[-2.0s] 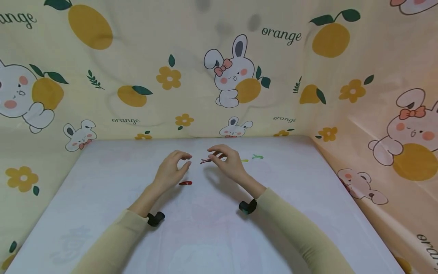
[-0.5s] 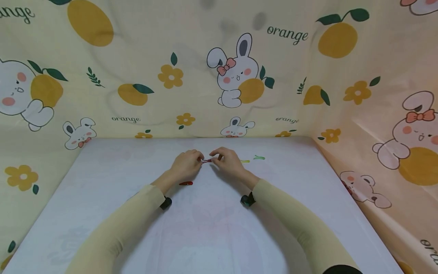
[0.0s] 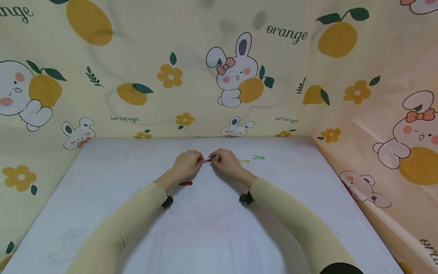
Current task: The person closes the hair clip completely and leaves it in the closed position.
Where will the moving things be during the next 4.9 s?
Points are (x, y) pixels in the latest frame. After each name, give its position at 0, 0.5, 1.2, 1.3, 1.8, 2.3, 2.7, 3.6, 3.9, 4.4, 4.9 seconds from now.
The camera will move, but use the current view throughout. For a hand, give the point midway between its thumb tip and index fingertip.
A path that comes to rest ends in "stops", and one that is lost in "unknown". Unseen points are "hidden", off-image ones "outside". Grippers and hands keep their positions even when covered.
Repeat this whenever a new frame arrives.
red snap hair clip: (207, 161) (206, 161) (206, 160) (206, 159) (207, 155) (209, 152) (213, 153) (218, 160) (216, 160) (216, 163) (215, 165)
left hand: (206, 162) (206, 162) (206, 161) (207, 160) (207, 155) (208, 153) (212, 155) (218, 160) (216, 160) (216, 163) (215, 164)
right hand: (215, 160) (214, 161) (214, 160) (214, 159) (215, 154) (217, 152) (224, 152) (229, 159) (227, 161) (225, 164) (224, 165)

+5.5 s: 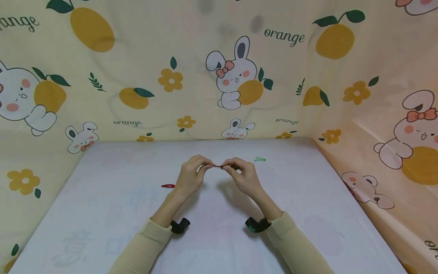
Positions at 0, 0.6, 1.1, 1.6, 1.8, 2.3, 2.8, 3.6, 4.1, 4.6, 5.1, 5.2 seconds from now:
red snap hair clip: (218, 166) (218, 167) (217, 166) (217, 167) (217, 168) (217, 169) (215, 171) (211, 181) (209, 183) stops
left hand: (217, 166) (217, 166) (216, 166) (217, 168) (217, 168) (218, 171) (216, 174) (211, 182) (209, 183) stops
right hand: (227, 167) (227, 166) (226, 167) (226, 167) (226, 167) (226, 168) (224, 172) (220, 182) (217, 183) stops

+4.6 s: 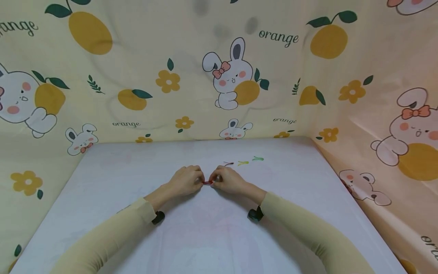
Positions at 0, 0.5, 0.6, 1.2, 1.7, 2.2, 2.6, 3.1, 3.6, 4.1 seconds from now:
left hand: (207, 183) (206, 184) (206, 184) (208, 178) (213, 164) (224, 158) (227, 158) (228, 163) stops
right hand: (215, 184) (215, 184) (214, 184) (217, 177) (227, 165) (241, 153) (240, 155) (237, 159) (235, 163) (235, 164)

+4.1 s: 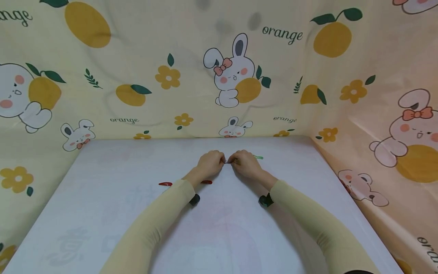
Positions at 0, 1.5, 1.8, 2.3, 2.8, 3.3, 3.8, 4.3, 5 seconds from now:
red snap hair clip: (227, 162) (226, 156) (224, 156) (218, 159) (215, 162) (216, 165) (218, 164) stops
left hand: (228, 163) (228, 155) (225, 155) (219, 157) (215, 159) (216, 162) stops
right hand: (234, 163) (235, 154) (232, 155) (226, 159) (223, 162) (223, 165) stops

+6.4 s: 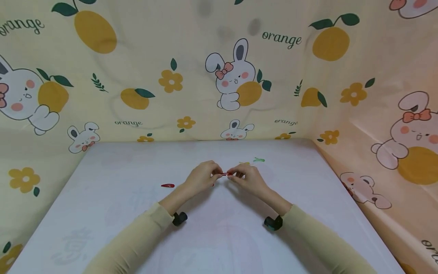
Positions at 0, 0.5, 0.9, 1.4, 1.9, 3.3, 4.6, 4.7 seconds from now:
red snap hair clip: (224, 174) (224, 180) stops
left hand: (226, 175) (223, 181) (223, 185) (223, 185) (224, 184) (227, 173) (239, 161) (239, 161)
right hand: (232, 175) (231, 181) (231, 185) (231, 184) (231, 184) (242, 171) (253, 161) (253, 161)

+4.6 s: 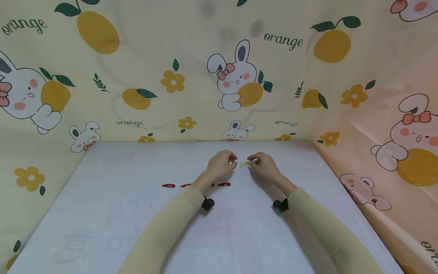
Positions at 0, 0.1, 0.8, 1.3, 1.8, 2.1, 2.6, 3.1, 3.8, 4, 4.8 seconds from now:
yellow snap hair clip: (244, 164) (244, 164) (243, 164) (243, 163) (243, 162) (242, 162) (236, 160) (228, 160) (222, 164) (222, 166) (223, 169)
left hand: (240, 162) (240, 162) (244, 163) (244, 163) (243, 162) (242, 161) (236, 160) (227, 160) (222, 163) stops
right hand: (254, 162) (254, 162) (252, 164) (251, 163) (250, 162) (249, 161) (244, 160) (236, 160) (231, 164) (230, 166) (231, 169)

